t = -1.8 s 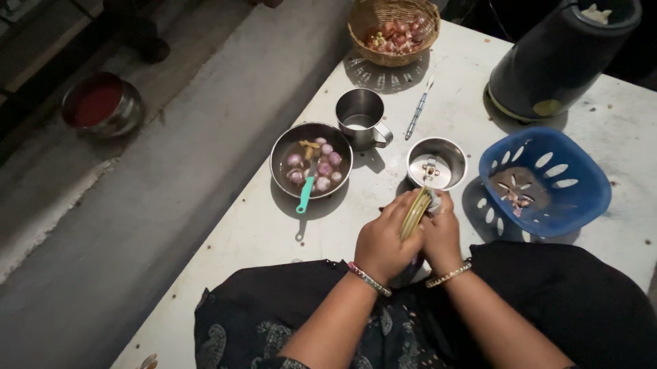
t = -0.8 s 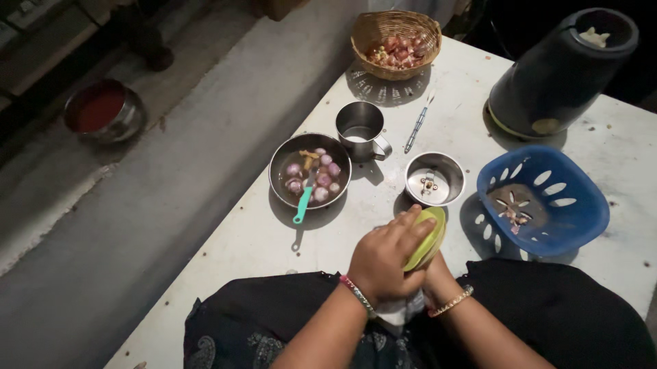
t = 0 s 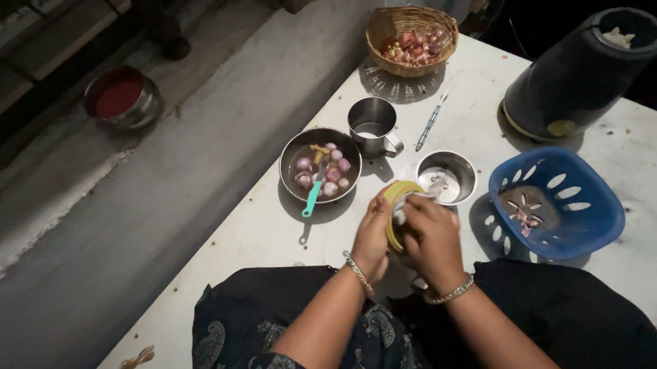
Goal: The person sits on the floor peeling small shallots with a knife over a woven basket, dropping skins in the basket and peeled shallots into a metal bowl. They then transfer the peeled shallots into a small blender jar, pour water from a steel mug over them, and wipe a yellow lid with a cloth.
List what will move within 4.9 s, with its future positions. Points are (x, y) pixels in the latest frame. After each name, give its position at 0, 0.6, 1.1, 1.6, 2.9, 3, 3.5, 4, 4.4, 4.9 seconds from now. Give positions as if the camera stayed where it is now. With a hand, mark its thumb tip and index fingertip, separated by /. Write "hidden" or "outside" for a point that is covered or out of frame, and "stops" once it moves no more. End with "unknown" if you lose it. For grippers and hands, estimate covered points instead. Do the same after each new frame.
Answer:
yellow-green plastic lid: (404, 214) (397, 216) (401, 212) hidden (391, 210) (377, 206) (403, 243) (388, 216) (399, 226) (414, 210)
grey-white patterned cloth: (415, 210) (401, 236) (404, 253) (400, 227) (433, 212) (422, 227) (407, 207) (383, 230) (413, 249) (424, 233)
left hand: (381, 198)/(399, 190) (392, 197)/(400, 191) (383, 193)/(398, 186) (390, 198)/(399, 202) (369, 193)/(379, 191) (361, 191)/(367, 185) (385, 209)/(405, 213) (357, 197)/(380, 208) (364, 202)/(402, 215) (418, 224)/(416, 204)
right hand: (408, 233)/(401, 209) (408, 240)/(401, 213) (418, 238)/(402, 222) (413, 229)/(407, 206) (425, 230)/(442, 202) (429, 229)/(450, 204) (408, 206)/(410, 188) (383, 254)/(378, 231) (417, 199)/(421, 194) (451, 188)/(448, 184)

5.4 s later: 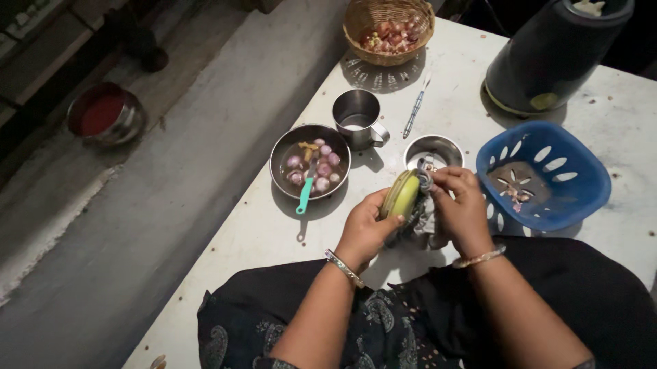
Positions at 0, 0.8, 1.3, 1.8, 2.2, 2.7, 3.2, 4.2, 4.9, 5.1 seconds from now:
yellow-green plastic lid: (400, 199) (393, 212) (404, 215) (414, 212) (406, 211) (402, 207) (402, 210) (410, 211) (377, 184) (384, 193)
grey-white patterned cloth: (426, 212) (406, 204) (413, 224) (434, 232) (423, 229) (409, 224) (416, 224) (432, 229) (407, 253) (420, 225)
left hand: (402, 218)/(400, 192) (405, 224)/(409, 198) (416, 233)/(417, 218) (408, 234)/(415, 211) (404, 229)/(414, 206) (404, 225)/(408, 202) (403, 227)/(409, 204) (401, 232)/(412, 205) (367, 198)/(370, 174) (373, 197)/(377, 179)
right hand: (431, 187)/(428, 172) (414, 218)/(411, 197) (417, 212)/(414, 195) (435, 190)/(438, 182) (425, 204)/(429, 189) (416, 223)/(410, 203) (423, 215)/(418, 193) (434, 189)/(430, 176) (404, 210)/(403, 206) (432, 191)/(430, 177)

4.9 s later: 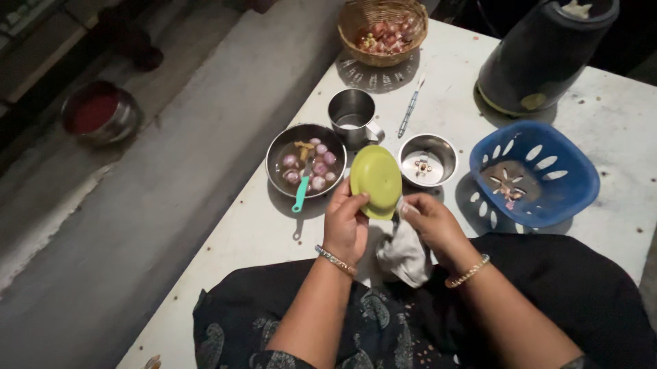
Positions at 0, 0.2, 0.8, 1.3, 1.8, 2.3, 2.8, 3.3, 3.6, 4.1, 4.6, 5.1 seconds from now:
yellow-green plastic lid: (376, 181) (383, 190) (396, 204) (395, 213) (365, 181) (386, 181) (384, 192) (397, 203) (391, 187) (383, 195) (393, 208) (394, 207)
grey-white patterned cloth: (404, 250) (418, 222) (412, 232) (413, 244) (389, 246) (392, 207) (401, 218) (419, 238) (413, 239) (403, 227) (395, 259) (399, 257)
left hand: (366, 195)/(368, 171) (372, 195)/(375, 176) (378, 191)/(394, 189) (373, 190)/(391, 193) (334, 181)/(347, 170) (366, 186)/(376, 176) (362, 188)/(375, 180) (371, 192)/(384, 186) (353, 183)/(354, 177) (349, 184)/(379, 169) (362, 187)/(389, 186) (389, 204)/(394, 177)
right hand: (402, 207)/(400, 203) (429, 188)/(427, 174) (420, 194)/(407, 172) (425, 197)/(407, 178) (399, 233)/(386, 211) (391, 222)/(380, 201) (405, 215)/(395, 202) (428, 193)/(421, 178) (428, 204)/(428, 178) (409, 230)/(410, 205) (392, 239)/(375, 221) (395, 218)/(403, 220)

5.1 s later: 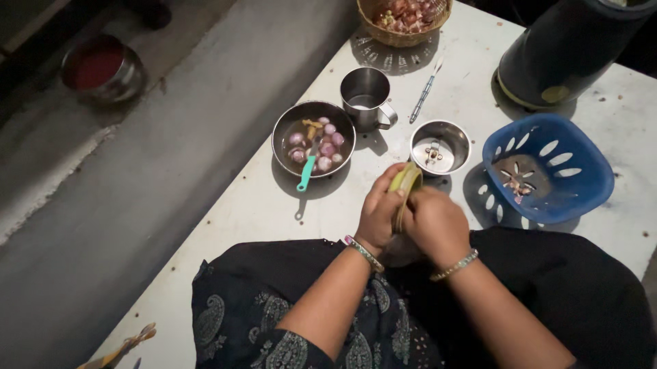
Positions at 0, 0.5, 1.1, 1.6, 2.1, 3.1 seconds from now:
yellow-green plastic lid: (404, 195) (363, 169) (378, 167) (393, 169) (396, 184) (395, 191)
grey-white patterned cloth: (404, 246) (398, 226) (393, 229) (415, 204) (409, 203) (406, 198)
left hand: (400, 191)/(406, 163) (345, 162)/(354, 138) (370, 171)/(377, 133) (391, 173)/(391, 143) (400, 195)/(402, 164) (393, 197)/(403, 167)
right hand: (404, 207)/(411, 209) (419, 194)/(419, 175) (408, 220)/(422, 203) (455, 172)/(451, 171) (423, 193)/(420, 176) (413, 192)/(418, 168)

